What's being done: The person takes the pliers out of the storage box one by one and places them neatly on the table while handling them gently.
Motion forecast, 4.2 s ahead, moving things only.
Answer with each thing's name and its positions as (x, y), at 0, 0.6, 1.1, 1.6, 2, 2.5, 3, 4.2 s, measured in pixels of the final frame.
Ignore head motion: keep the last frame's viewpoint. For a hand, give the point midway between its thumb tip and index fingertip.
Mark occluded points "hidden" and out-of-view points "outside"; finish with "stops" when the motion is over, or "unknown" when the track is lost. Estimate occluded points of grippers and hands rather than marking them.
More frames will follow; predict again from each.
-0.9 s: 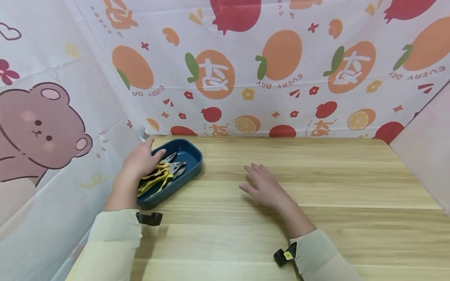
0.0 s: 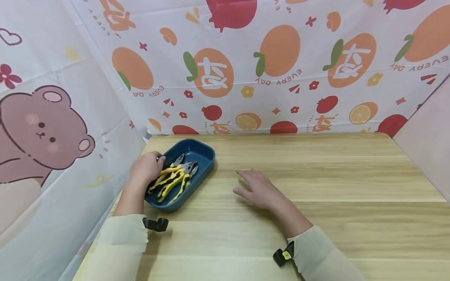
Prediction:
dark blue plastic storage box: (179, 174) (221, 177) (233, 172) (233, 170) (234, 166) stops
yellow and black needle-nose pliers: (176, 176) (223, 182) (235, 178) (235, 176) (236, 171) (235, 169) stops
yellow and black combination pliers: (172, 173) (216, 178) (226, 175) (227, 173) (229, 168) stops
pliers with olive-yellow and green handles: (186, 179) (230, 185) (242, 180) (242, 178) (243, 174) stops
left hand: (151, 157) (189, 167) (199, 166) stops
right hand: (223, 180) (233, 183) (245, 174) (245, 174) (247, 170) (247, 169) (228, 166) (223, 169)

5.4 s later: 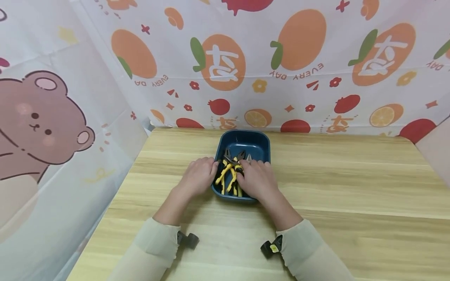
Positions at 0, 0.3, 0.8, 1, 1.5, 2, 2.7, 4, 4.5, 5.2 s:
yellow and black needle-nose pliers: (240, 170) (238, 171) (239, 168) (240, 167) (243, 163) (267, 149) (281, 162) (279, 169) stops
right hand: (226, 168) (225, 170) (227, 169) (227, 166) (229, 164) (248, 145) (268, 151) (262, 164) stops

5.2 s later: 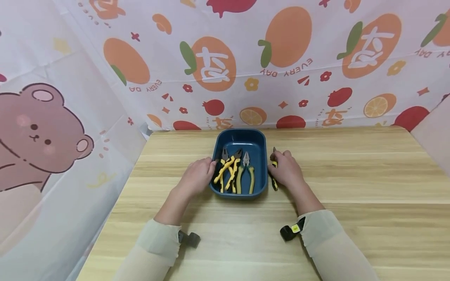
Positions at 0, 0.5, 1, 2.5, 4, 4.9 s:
right hand: (259, 162) (259, 162) (258, 162) (259, 161) (217, 177) (215, 179)

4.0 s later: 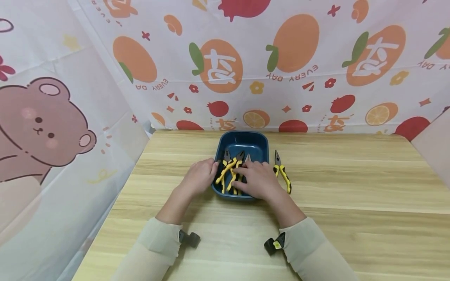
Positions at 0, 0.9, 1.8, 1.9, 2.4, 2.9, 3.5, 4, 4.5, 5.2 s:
yellow and black combination pliers: (236, 166) (235, 168) (239, 168) (239, 167) (235, 168) (234, 168) (234, 168) (235, 165) (237, 161) (258, 148)
right hand: (219, 178) (218, 179) (221, 182) (221, 182) (222, 176) (218, 171) (217, 173) (219, 169) (218, 162) (242, 140)

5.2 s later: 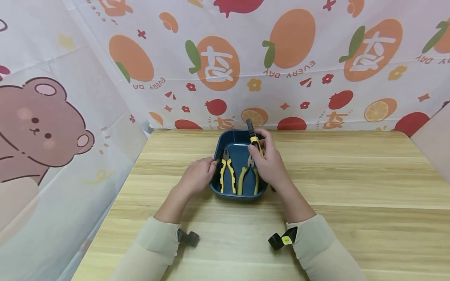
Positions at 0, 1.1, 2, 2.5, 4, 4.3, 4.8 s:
yellow and black combination pliers: (257, 146) (286, 154) (297, 162) stops
right hand: (240, 137) (269, 147) (283, 157) stops

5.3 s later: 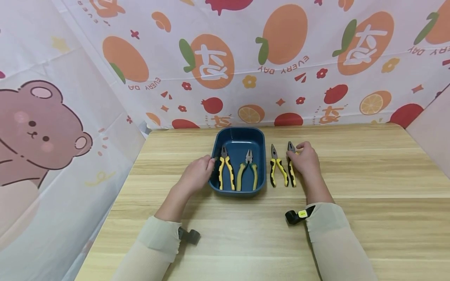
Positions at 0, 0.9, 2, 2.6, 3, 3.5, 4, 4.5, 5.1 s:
pliers with olive-yellow and green handles: (248, 169) (248, 169) (245, 169) (245, 169) (242, 170) (242, 169) (238, 170) (235, 171) (235, 172)
right hand: (282, 150) (244, 145) (226, 164) (222, 170) (219, 171) (221, 174) stops

